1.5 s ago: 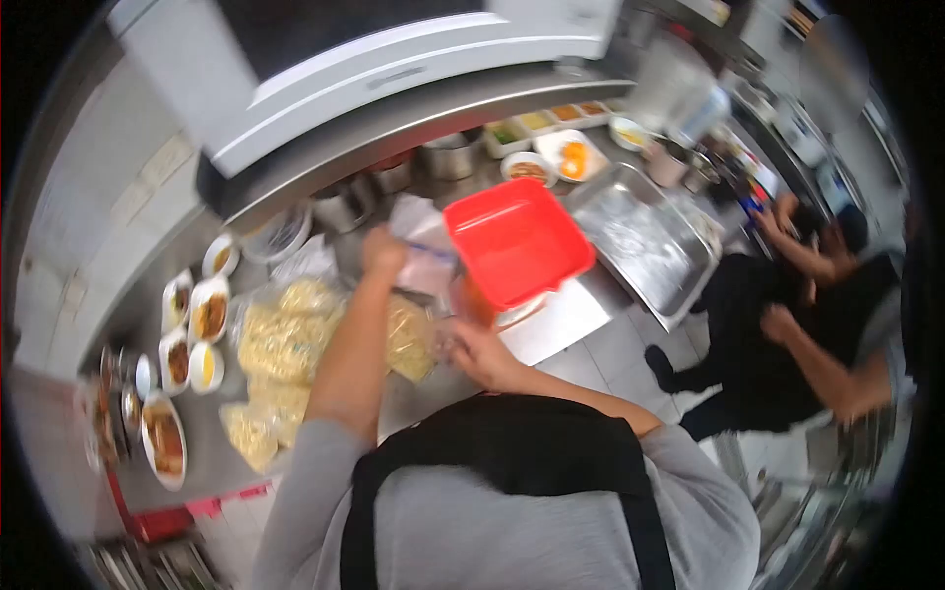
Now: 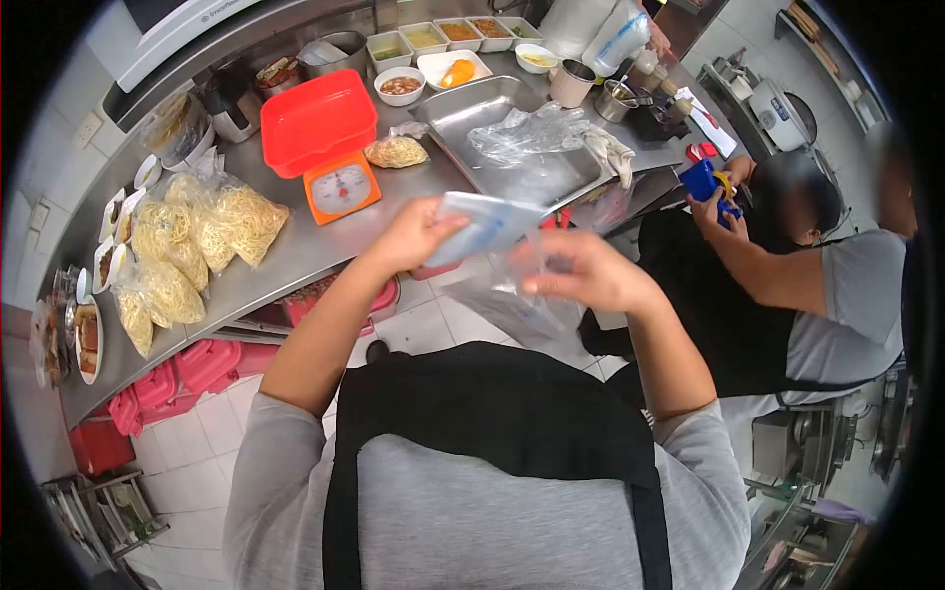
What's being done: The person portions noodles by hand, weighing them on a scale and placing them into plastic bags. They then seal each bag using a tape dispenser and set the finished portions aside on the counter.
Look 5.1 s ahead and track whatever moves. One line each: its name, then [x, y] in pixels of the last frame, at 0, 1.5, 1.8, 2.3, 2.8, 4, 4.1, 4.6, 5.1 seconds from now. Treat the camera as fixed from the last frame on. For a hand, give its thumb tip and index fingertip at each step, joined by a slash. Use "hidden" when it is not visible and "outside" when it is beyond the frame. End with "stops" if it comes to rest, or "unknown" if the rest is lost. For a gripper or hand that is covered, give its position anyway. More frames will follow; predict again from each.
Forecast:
pack of clear plastic bags with blue stripe: [484, 226] [466, 218] [532, 145] [699, 184] [670, 178] hidden hidden hidden hidden
orange kitchen scale with red tray: [331, 155] [331, 155] [331, 155] [331, 155] [331, 155] [331, 155] [331, 155] [328, 153] [303, 99]
left hand: [463, 224]/[468, 221] [449, 178]/[449, 154] [536, 147]/[509, 116] [638, 183]/[637, 167] [624, 179]/[614, 156] [495, 233]/[480, 208] [406, 238]/[399, 236] [376, 173]/[303, 171] [333, 112]/[288, 106]
right hand: [528, 286]/[517, 252] [569, 185]/[510, 163] [603, 160]/[573, 143] [714, 175]/[711, 165] [673, 146]/[672, 140] outside outside [559, 89]/[557, 83] [612, 105]/[609, 94]

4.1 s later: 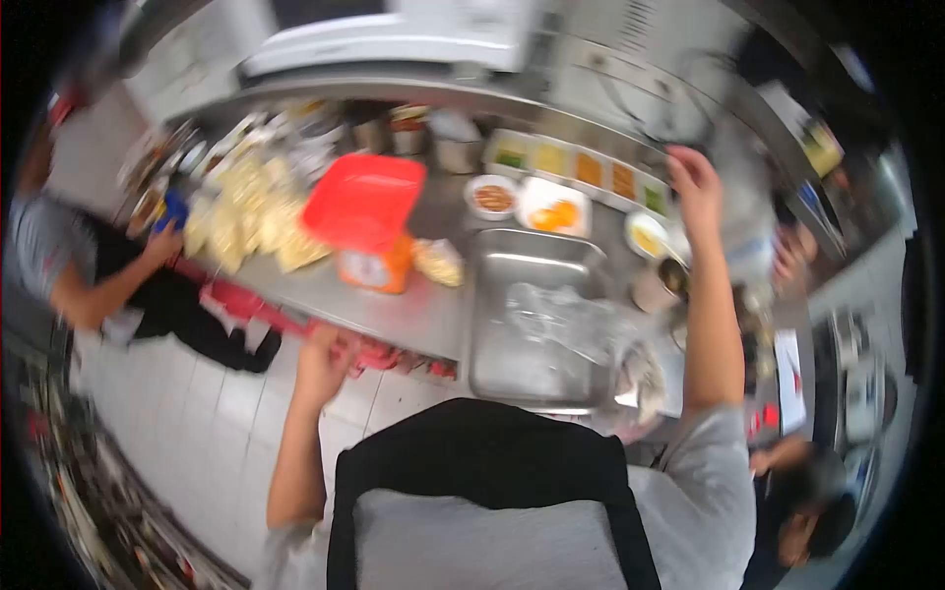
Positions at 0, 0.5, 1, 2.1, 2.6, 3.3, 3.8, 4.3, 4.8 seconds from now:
orange kitchen scale with red tray: [369, 233] [370, 231] [403, 161] [412, 149] stops
rectangular stainless steel pan: [540, 320] [540, 320] [540, 320] [572, 317] [424, 242] stops
large clear plastic bag: hidden hidden hidden hidden [529, 271] [344, 224] [308, 255] stops
clear bag of yellow noodles: hidden hidden hidden hidden hidden hidden hidden [263, 238] [251, 269]
small bag with a few noodles: [437, 261] [437, 261] [437, 261] [437, 261] [437, 261] [466, 246] [475, 256] stops
left hand: [354, 350]/[352, 345] [390, 276]/[329, 238] [415, 191]/[379, 163] [495, 363]/[479, 319] [442, 294]/[439, 272] [322, 185]/[334, 169] [261, 184]/[262, 166] [244, 235]/[240, 229] [243, 237]/[240, 234]
right hand: [672, 165]/[673, 154] [605, 296]/[607, 288] [649, 345]/[655, 331] [743, 121]/[749, 101] [497, 414]/[472, 414] [463, 250]/[461, 239] [356, 239]/[350, 222] [294, 210]/[292, 203] [272, 224]/[271, 216]

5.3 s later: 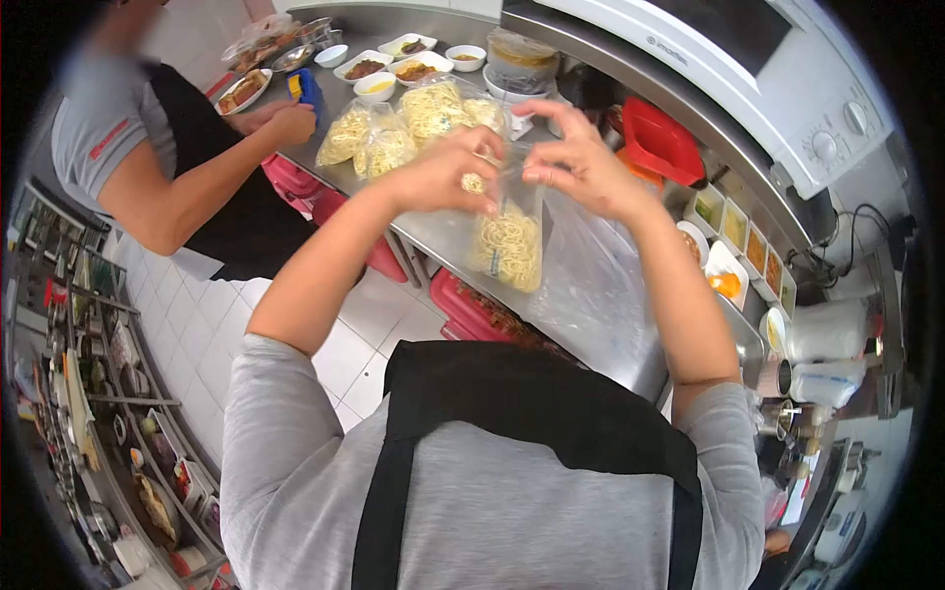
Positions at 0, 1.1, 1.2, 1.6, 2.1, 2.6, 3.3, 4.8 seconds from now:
clear bag of yellow noodles: [506, 243] [513, 204] [511, 207] [498, 218] [479, 242] [479, 240] [474, 243] [577, 220]
left hand: [488, 205]/[487, 187] [468, 165]/[460, 156] [473, 171]/[465, 166] [495, 215]/[489, 175] [463, 255]/[471, 246] [461, 246]/[461, 247] [464, 228]/[459, 228] [562, 200]/[543, 193]
right hand: [534, 177]/[542, 172] [558, 208]/[565, 196] [557, 207]/[563, 177] [503, 215]/[507, 194] [489, 258]/[479, 245] [483, 247]/[481, 239] [481, 228]/[488, 227] [578, 225]/[595, 243]

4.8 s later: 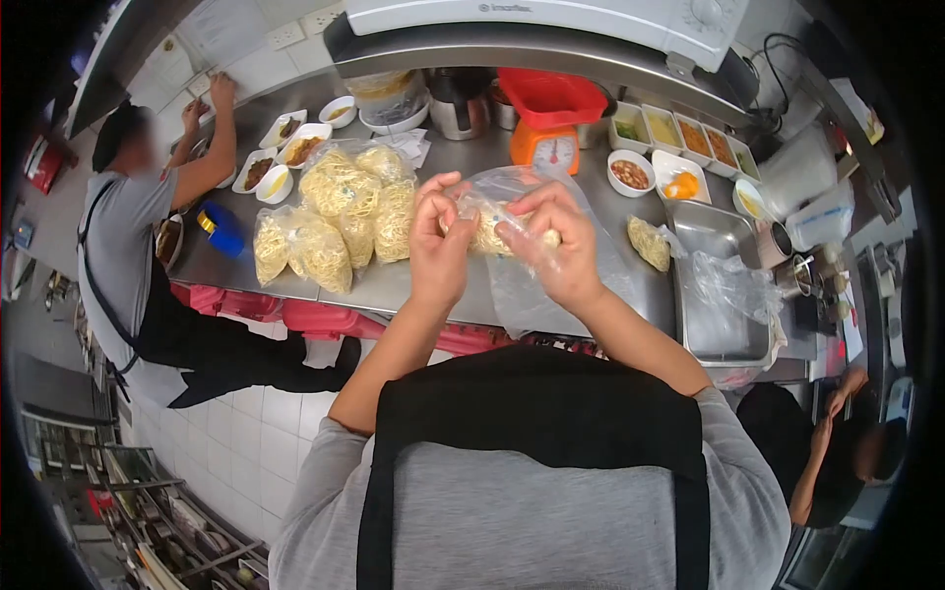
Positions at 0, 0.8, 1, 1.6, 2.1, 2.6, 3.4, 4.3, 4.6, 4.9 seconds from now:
large clear plastic bag: [539, 254] [539, 254] [539, 254] [539, 254] [562, 228] [552, 276] [537, 278] [566, 275] [545, 274] [546, 269]
clear bag of yellow noodles: [502, 230] [615, 270] [619, 279] [630, 319] [620, 297] [574, 255] [538, 248] [576, 248] [562, 254] [561, 259]
left hand: [479, 217]/[458, 222] [609, 283]/[580, 234] [618, 294]/[595, 253] [607, 329]/[598, 303] [580, 260]/[577, 253] [586, 328]/[551, 297] [561, 340]/[558, 340] [581, 329]/[591, 273] [509, 313]/[471, 270] [489, 301]/[460, 262]
right hand: [505, 235]/[531, 243] [628, 300]/[652, 239] [628, 290]/[633, 257] [642, 325]/[639, 297] [627, 315]/[632, 286] [584, 258]/[580, 248] [556, 268]/[539, 265] [579, 279]/[589, 246] [569, 276]/[570, 241] [557, 273]/[555, 245]

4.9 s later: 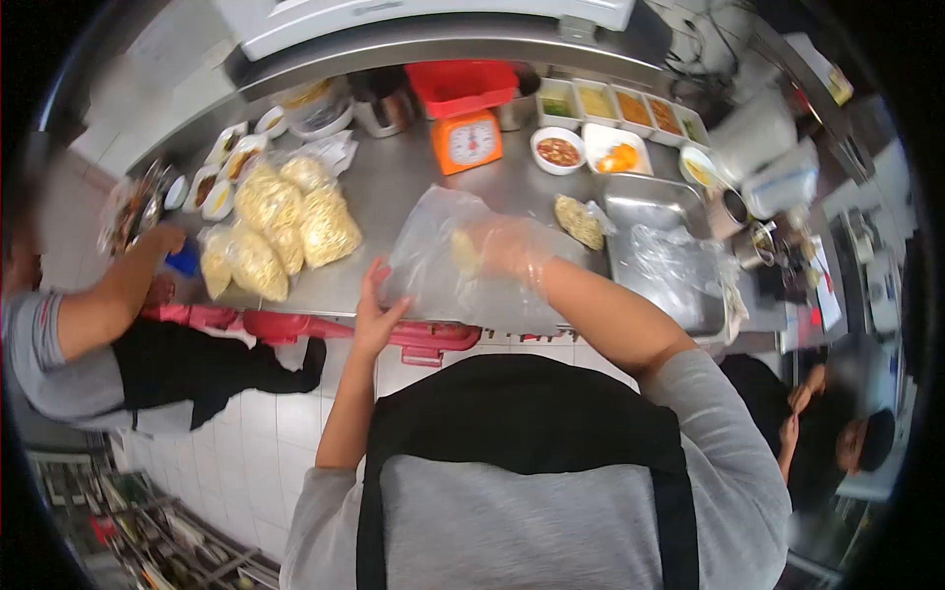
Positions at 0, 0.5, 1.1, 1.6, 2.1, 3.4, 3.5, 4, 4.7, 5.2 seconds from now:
large clear plastic bag: [470, 258] [463, 238] [519, 228] [485, 207] [450, 252] [474, 199] [479, 193] [475, 187] [469, 168] [470, 183]
clear bag of yellow noodles: [475, 248] [479, 215] [507, 207] [483, 203] [427, 249] [445, 193] [449, 188] [454, 186] [452, 167] [457, 171]
left hand: [404, 297]/[376, 261] [421, 228]/[436, 217] [426, 248]/[410, 211] [409, 252]/[398, 253] [406, 214]/[410, 215] [451, 253]/[460, 198] [454, 244]/[466, 209] [457, 239]/[453, 222] [457, 211]/[463, 200] [449, 234]/[457, 227]
right hand: [471, 263]/[469, 234] [480, 233]/[476, 193] [498, 220]/[501, 202] [486, 191]/[482, 180] [435, 231]/[432, 228] [461, 194]/[456, 184] [465, 198]/[461, 184] [463, 181]/[462, 168] [463, 186]/[459, 179] [466, 210]/[457, 201]

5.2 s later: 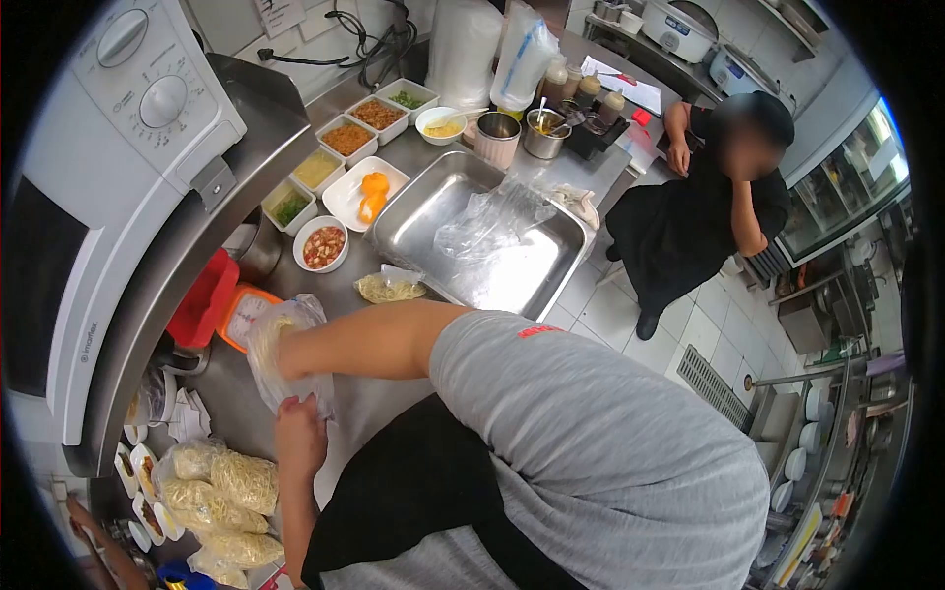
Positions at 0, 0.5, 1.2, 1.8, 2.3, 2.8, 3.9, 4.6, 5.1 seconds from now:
clear bag of yellow noodles: [195, 501] [195, 501] [195, 501] [195, 501] [195, 501] [173, 501] [294, 469] [297, 482] [290, 462]
left hand: [315, 415]/[314, 403] [312, 418]/[287, 382] [256, 439]/[235, 419] [262, 452]/[240, 438] [243, 559]/[229, 567] [145, 523]/[145, 523] [281, 540]/[268, 531] [267, 533]/[260, 535] [279, 493]/[269, 485]
right hand: [308, 371]/[296, 368] [288, 357]/[284, 355] [653, 165]/[669, 164] [588, 136]/[587, 128] [330, 434]/[325, 431] [298, 473]/[283, 472] [292, 467]/[283, 462] [292, 488]/[244, 453] [276, 478]/[267, 480]

